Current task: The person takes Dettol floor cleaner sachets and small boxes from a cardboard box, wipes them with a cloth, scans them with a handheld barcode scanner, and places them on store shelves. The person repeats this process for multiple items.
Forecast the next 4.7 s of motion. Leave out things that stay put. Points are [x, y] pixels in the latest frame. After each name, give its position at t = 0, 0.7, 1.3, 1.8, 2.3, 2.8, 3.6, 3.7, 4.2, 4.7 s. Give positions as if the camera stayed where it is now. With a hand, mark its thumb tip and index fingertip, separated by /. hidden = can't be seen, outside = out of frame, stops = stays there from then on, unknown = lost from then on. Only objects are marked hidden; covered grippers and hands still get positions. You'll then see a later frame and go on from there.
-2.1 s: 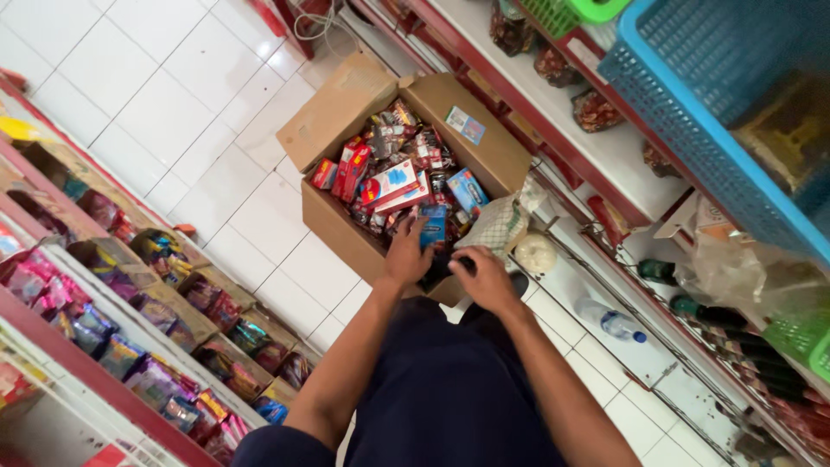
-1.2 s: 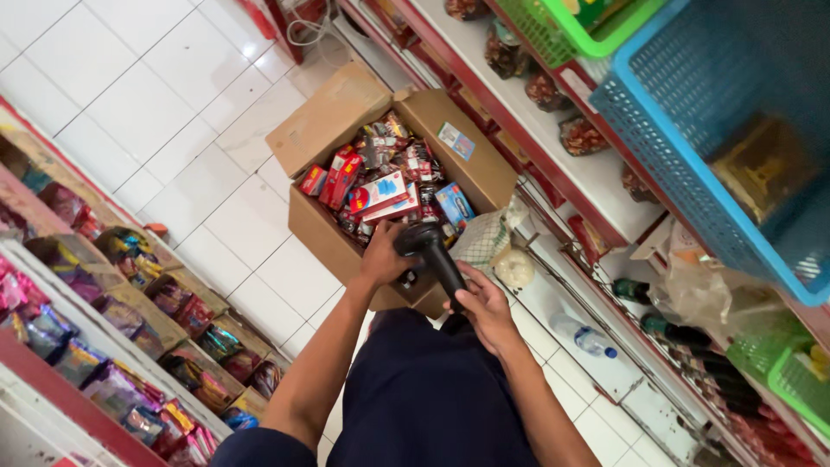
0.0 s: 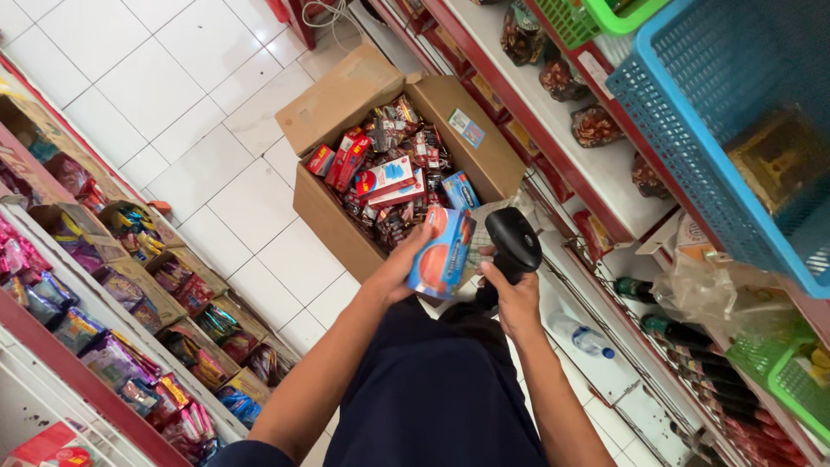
black handheld barcode scanner: [511, 246] [501, 247] [473, 275] [472, 283] [479, 265] [425, 250] hidden hidden hidden hidden
blue SariWangi tea box: [441, 253] [434, 247] [426, 231] [427, 233] [401, 231] [369, 245] [599, 299] [653, 314] [819, 361] outside
left hand: [428, 227]/[444, 226] [408, 224]/[444, 233] [402, 208]/[435, 219] [410, 206]/[437, 219] [389, 210]/[415, 220] [358, 232]/[378, 238] [578, 318]/[602, 240] [604, 334]/[634, 249] [780, 378]/[821, 338] [789, 382]/outside
right hand: [484, 267]/[491, 246] [472, 260]/[484, 237] [458, 294]/[466, 272] [471, 306]/[471, 274] [461, 283]/[470, 270] [433, 259]/[439, 246] [634, 305]/[644, 280] [692, 336]/[702, 312] [814, 414]/[820, 410] [815, 361]/outside

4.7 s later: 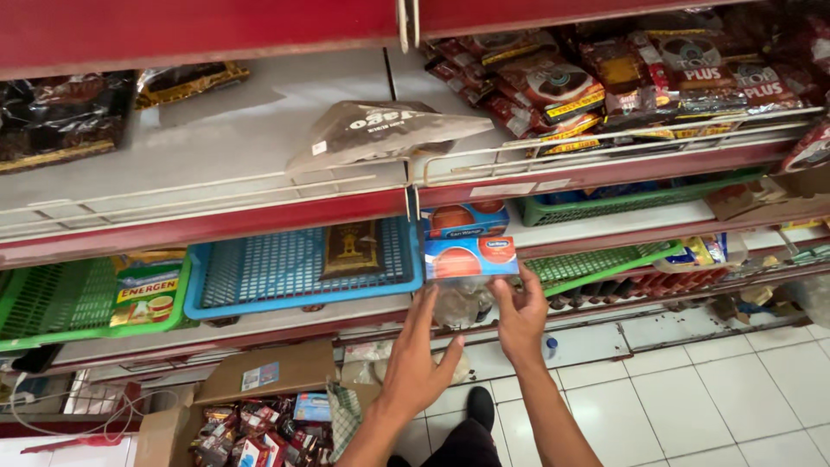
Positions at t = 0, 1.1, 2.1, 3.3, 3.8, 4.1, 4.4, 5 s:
blue SariWangi tea box: [471, 258] [465, 226] hidden hidden hidden hidden hidden hidden
blue SariWangi tea box: [311, 407] [311, 407] [311, 407] [302, 429] outside outside outside outside
checkered cloth: [345, 415] [345, 415] [345, 415] [347, 413] [288, 408] [255, 451] outside outside
left hand: [459, 340]/[431, 287] [460, 313]/[423, 252] outside [314, 434]/[283, 430] outside outside/[223, 455] outside/[246, 465] outside
right hand: [499, 284]/[510, 262] [484, 269]/[495, 248] [325, 462]/[317, 444] [338, 427]/[347, 392] [290, 436]/[291, 411] outside outside outside

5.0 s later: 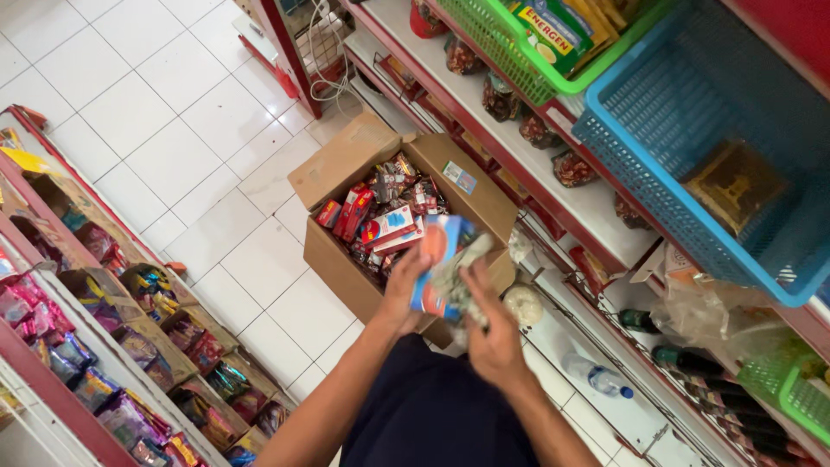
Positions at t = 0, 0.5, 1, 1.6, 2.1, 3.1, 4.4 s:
blue SariWangi tea box: [441, 266] [426, 255] [453, 275] [442, 279] [453, 239] [689, 318] outside
checkered cloth: [460, 276] [451, 284] [481, 265] [475, 269] [494, 272] [673, 382] [787, 380]
left hand: [425, 258]/[438, 243] [419, 251]/[410, 233] [453, 275]/[443, 247] [456, 311]/[454, 254] [439, 244]/[434, 230] [621, 336]/[633, 284] [805, 371]/outside
right hand: [468, 316]/[464, 270] [456, 319]/[451, 279] [478, 299]/[491, 258] [504, 310]/[483, 275] [494, 323]/[486, 281] [710, 366]/[740, 361] outside

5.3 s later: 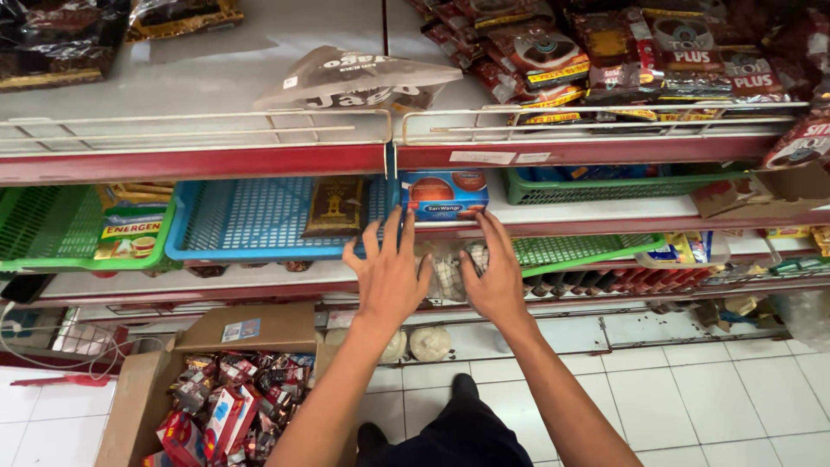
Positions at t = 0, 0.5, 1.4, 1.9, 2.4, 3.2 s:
checkered cloth: [454, 270] [414, 311] [301, 410] [300, 415] [204, 426] [192, 418]
white and red box with blue logo: [220, 418] [220, 418] [220, 418] [234, 419] [224, 404] outside
left hand: [428, 260]/[408, 214] [400, 333]/[390, 304] [244, 434]/[227, 428] [250, 425]/[213, 419] [218, 422]/[233, 402] outside
right hand: [463, 255]/[480, 213] [431, 294]/[438, 268] [317, 434]/[286, 422] [320, 429]/[296, 417] [235, 445]/[207, 431] outside/[282, 444]

